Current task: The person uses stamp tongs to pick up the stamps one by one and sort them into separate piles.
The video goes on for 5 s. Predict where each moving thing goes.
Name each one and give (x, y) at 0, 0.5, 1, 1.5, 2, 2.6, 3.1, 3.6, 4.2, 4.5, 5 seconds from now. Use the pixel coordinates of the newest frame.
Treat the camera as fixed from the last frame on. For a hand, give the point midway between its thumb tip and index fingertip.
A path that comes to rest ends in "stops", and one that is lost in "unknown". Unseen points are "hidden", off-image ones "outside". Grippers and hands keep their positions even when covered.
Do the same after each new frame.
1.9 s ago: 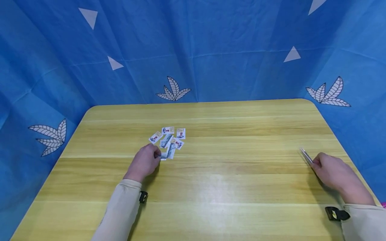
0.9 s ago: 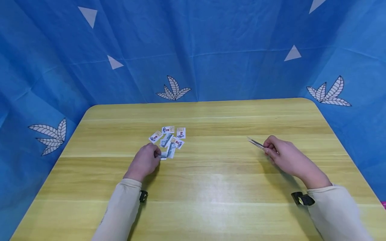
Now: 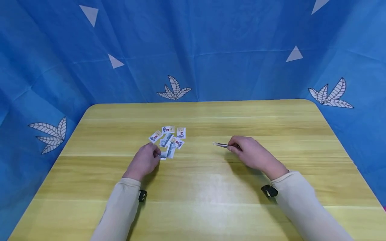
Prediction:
metal stamp tongs: (223, 145) (203, 149) (183, 154) (178, 153) (176, 155) (174, 155) (174, 155) (180, 149) (209, 134) (212, 133) (216, 133)
long blue and white stamp: (163, 155) (163, 155) (163, 155) (163, 155) (163, 155) (163, 155) (163, 156) (166, 151) (192, 132) (196, 131) (200, 131)
left hand: (162, 156) (162, 156) (162, 156) (161, 155) (161, 156) (162, 156) (162, 156) (162, 150) (168, 152) (169, 153) (170, 155)
right hand: (229, 148) (209, 152) (189, 155) (184, 155) (182, 156) (181, 157) (180, 157) (187, 150) (213, 137) (217, 136) (221, 136)

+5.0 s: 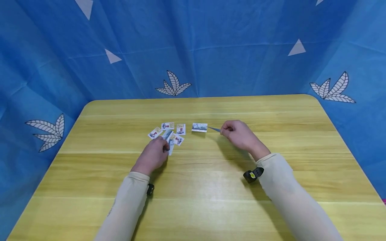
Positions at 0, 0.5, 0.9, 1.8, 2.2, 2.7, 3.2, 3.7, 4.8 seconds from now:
metal stamp tongs: (216, 129) (225, 125) (230, 122) (235, 121) (235, 119) (240, 115) (243, 112) (249, 114) (233, 124)
long blue and white stamp: (200, 127) (209, 122) (213, 120) (218, 118) (219, 116) (224, 112) (228, 109) stops
right hand: (222, 132) (231, 127) (235, 125) (240, 123) (240, 121) (245, 118) (248, 115) (253, 118) (237, 127)

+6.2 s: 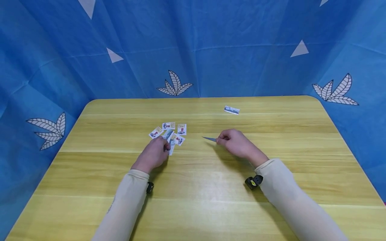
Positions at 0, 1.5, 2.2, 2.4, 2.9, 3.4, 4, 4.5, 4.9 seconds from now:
metal stamp tongs: (212, 139) (191, 149) (184, 150) (183, 149) (181, 150) (181, 150) (185, 146) (201, 135) (216, 130)
long blue and white stamp: (173, 147) (173, 147) (173, 147) (173, 147) (173, 147) (171, 148) (173, 143) (189, 131) (202, 125)
left hand: (171, 151) (170, 150) (170, 151) (170, 151) (170, 151) (171, 151) (172, 148) (177, 139) (180, 139)
right hand: (218, 142) (197, 151) (190, 151) (189, 151) (187, 151) (187, 151) (190, 147) (207, 138) (220, 133)

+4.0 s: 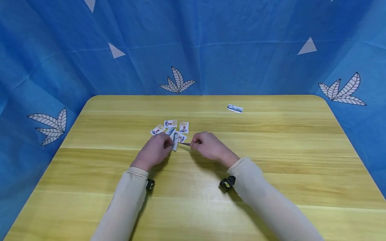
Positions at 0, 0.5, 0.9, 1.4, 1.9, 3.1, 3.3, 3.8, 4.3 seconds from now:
metal stamp tongs: (187, 144) (204, 134) (218, 129) (225, 125) (232, 122) (243, 116) stops
long blue and white stamp: (176, 141) (192, 129) (205, 123) (213, 120) (220, 117) (232, 110) stops
left hand: (174, 146) (179, 137) stops
right hand: (192, 146) (209, 136) (223, 131) (230, 128) (237, 125) (247, 119) stops

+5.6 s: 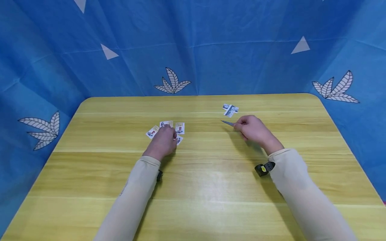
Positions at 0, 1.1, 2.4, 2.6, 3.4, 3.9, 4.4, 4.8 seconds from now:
metal stamp tongs: (230, 124) (208, 135) (194, 140) (192, 140) (190, 140) (191, 139) (191, 138) (200, 135)
left hand: (177, 141) (177, 140) (177, 140) (178, 140) (177, 140) (178, 139) (179, 140) (179, 132)
right hand: (234, 128) (215, 139) (200, 142) (199, 142) (196, 142) (197, 141) (197, 141) (205, 137)

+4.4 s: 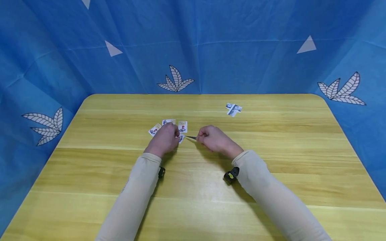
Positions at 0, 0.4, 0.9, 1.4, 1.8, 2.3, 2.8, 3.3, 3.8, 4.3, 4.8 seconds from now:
metal stamp tongs: (193, 137) (202, 134) (223, 126) (233, 125) (238, 124) (243, 123) (249, 123) (256, 123) (268, 123) (275, 124) (283, 124)
orange and white picture stamp: (182, 138) (186, 134) (206, 123) (216, 120) (221, 119) (226, 117) (232, 117) (239, 116) (251, 115) (259, 116) (267, 116)
left hand: (181, 138) (182, 131) stops
right hand: (199, 140) (207, 136) (228, 130) (239, 128) (242, 127) (248, 126) (253, 126) (261, 127) (272, 127) (280, 128) (287, 128)

